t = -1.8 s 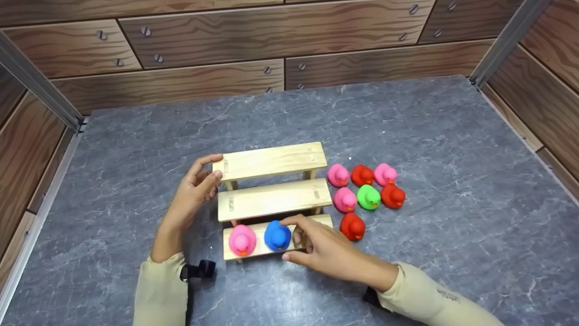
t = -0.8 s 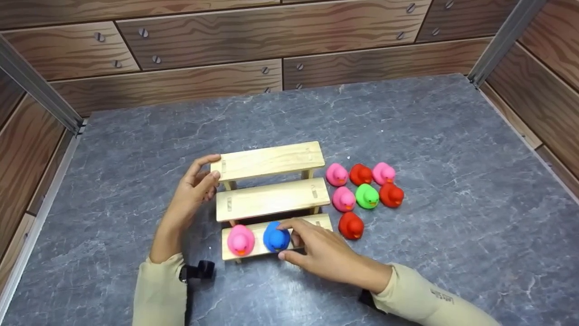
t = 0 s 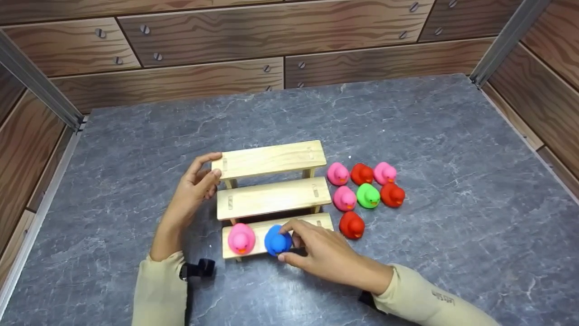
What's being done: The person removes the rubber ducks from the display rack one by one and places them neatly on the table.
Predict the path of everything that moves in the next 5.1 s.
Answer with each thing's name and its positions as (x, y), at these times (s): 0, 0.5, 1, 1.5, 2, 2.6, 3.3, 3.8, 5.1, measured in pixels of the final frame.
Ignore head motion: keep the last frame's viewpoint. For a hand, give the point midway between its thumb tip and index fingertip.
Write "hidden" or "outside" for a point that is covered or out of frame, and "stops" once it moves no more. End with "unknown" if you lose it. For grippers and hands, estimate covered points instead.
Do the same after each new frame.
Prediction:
blue rubber duck: (278, 241) (280, 243) (305, 230) (344, 214) (371, 211) (387, 214) (389, 218) (386, 223) (376, 223)
right hand: (289, 248) (291, 250) (317, 237) (354, 222) (382, 219) (397, 221) (398, 224) (395, 228) (385, 229)

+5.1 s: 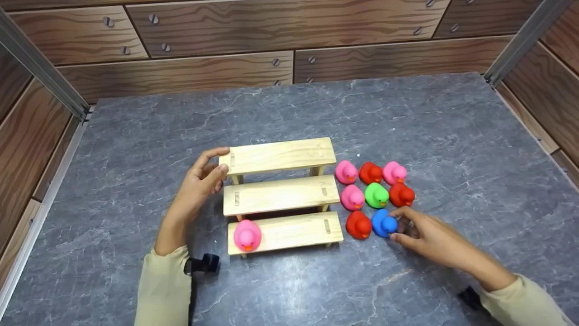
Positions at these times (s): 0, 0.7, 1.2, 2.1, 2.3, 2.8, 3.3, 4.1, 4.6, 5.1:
right hand: (393, 230) (389, 223) (343, 237) (286, 246) (276, 246) (259, 244) (255, 243) (255, 245) stops

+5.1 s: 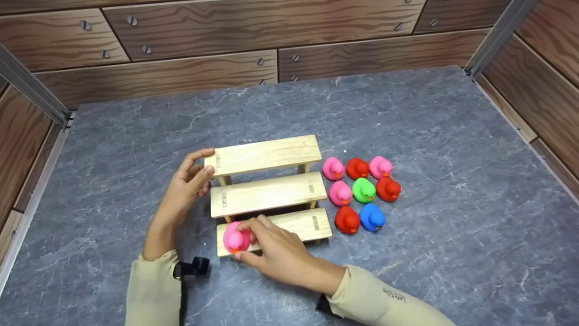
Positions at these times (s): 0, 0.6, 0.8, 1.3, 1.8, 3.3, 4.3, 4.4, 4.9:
pink rubber duck: (236, 237) (238, 242) (240, 243) (260, 229) (291, 218) (400, 190) (411, 198) (410, 200) (405, 205)
right hand: (247, 247) (249, 251) (252, 250) (272, 237) (303, 225) (410, 199) (420, 206) (419, 207) (415, 210)

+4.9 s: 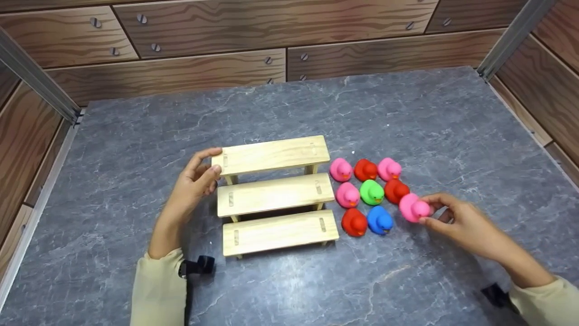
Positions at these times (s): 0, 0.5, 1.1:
pink rubber duck: (414, 208) (411, 215) (406, 218)
right hand: (424, 214) (420, 221) (414, 223)

